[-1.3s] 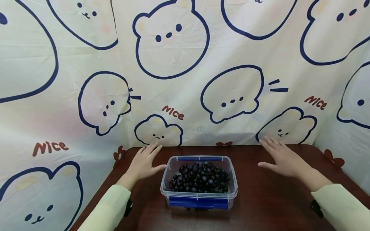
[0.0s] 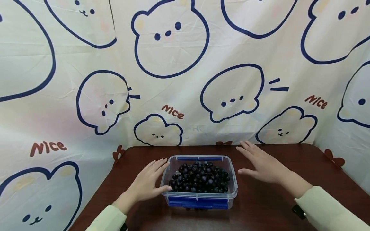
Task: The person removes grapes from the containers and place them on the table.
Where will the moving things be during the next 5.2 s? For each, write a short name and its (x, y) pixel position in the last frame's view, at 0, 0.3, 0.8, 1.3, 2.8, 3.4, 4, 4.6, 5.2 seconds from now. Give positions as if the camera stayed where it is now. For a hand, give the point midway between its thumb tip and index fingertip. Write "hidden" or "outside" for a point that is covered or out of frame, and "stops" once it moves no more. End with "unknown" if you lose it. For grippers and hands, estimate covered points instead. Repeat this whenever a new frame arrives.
right hand: (234, 159) (227, 160) (214, 164) (204, 169) (192, 173) stops

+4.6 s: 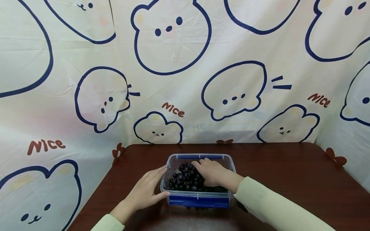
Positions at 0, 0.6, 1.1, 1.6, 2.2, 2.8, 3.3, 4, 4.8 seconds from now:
bunch of dark grapes: hidden hidden hidden hidden (199, 166) (200, 164) (202, 162) (205, 156) (208, 152)
right hand: (194, 174) (194, 174) (194, 174) (193, 171) (191, 165) (192, 162) (194, 160) (198, 153) (201, 147)

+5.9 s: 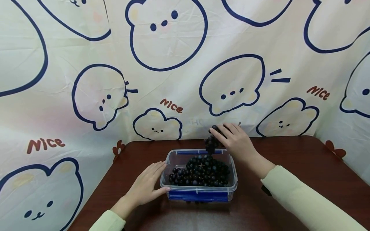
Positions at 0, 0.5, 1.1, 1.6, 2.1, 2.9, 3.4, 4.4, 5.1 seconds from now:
bunch of dark grapes: (214, 139) (225, 129) (237, 128) (243, 133) (245, 138) (246, 141) (251, 144) (254, 147) (255, 148)
right hand: (213, 131) (224, 122) (238, 121) (243, 127) (245, 132) (249, 138) (255, 140) (257, 146) (257, 148)

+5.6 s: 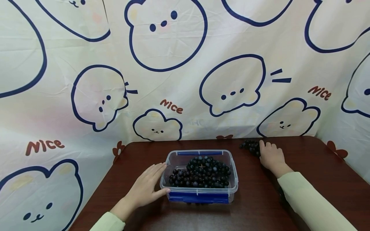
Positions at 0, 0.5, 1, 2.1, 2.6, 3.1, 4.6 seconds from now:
right hand: (257, 149) (257, 149) (257, 148) (253, 142) (241, 139) (228, 141) (205, 178)

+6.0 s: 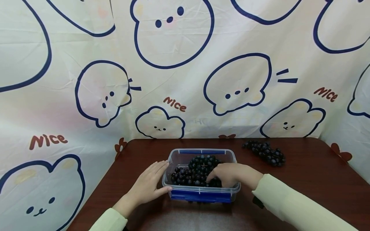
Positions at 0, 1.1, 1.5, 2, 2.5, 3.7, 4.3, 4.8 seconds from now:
bunch of dark grapes: hidden hidden hidden (215, 178) (215, 176) (215, 168) (216, 163) (217, 158)
right hand: (212, 183) (207, 183) (208, 183) (208, 183) (210, 176) (208, 162) (211, 155) (212, 150)

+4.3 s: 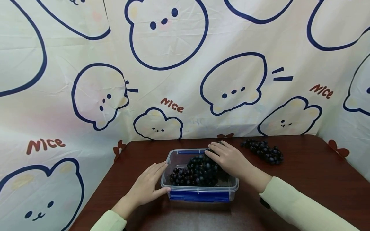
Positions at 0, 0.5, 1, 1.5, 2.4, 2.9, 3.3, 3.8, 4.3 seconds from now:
bunch of dark grapes: (214, 162) (215, 157) (218, 148) (225, 143) (249, 135) (269, 131) (283, 129) (294, 131) (304, 135)
right hand: (208, 154) (209, 150) (213, 145) (223, 136) (253, 127) (273, 125) (289, 124) (301, 127) (313, 133)

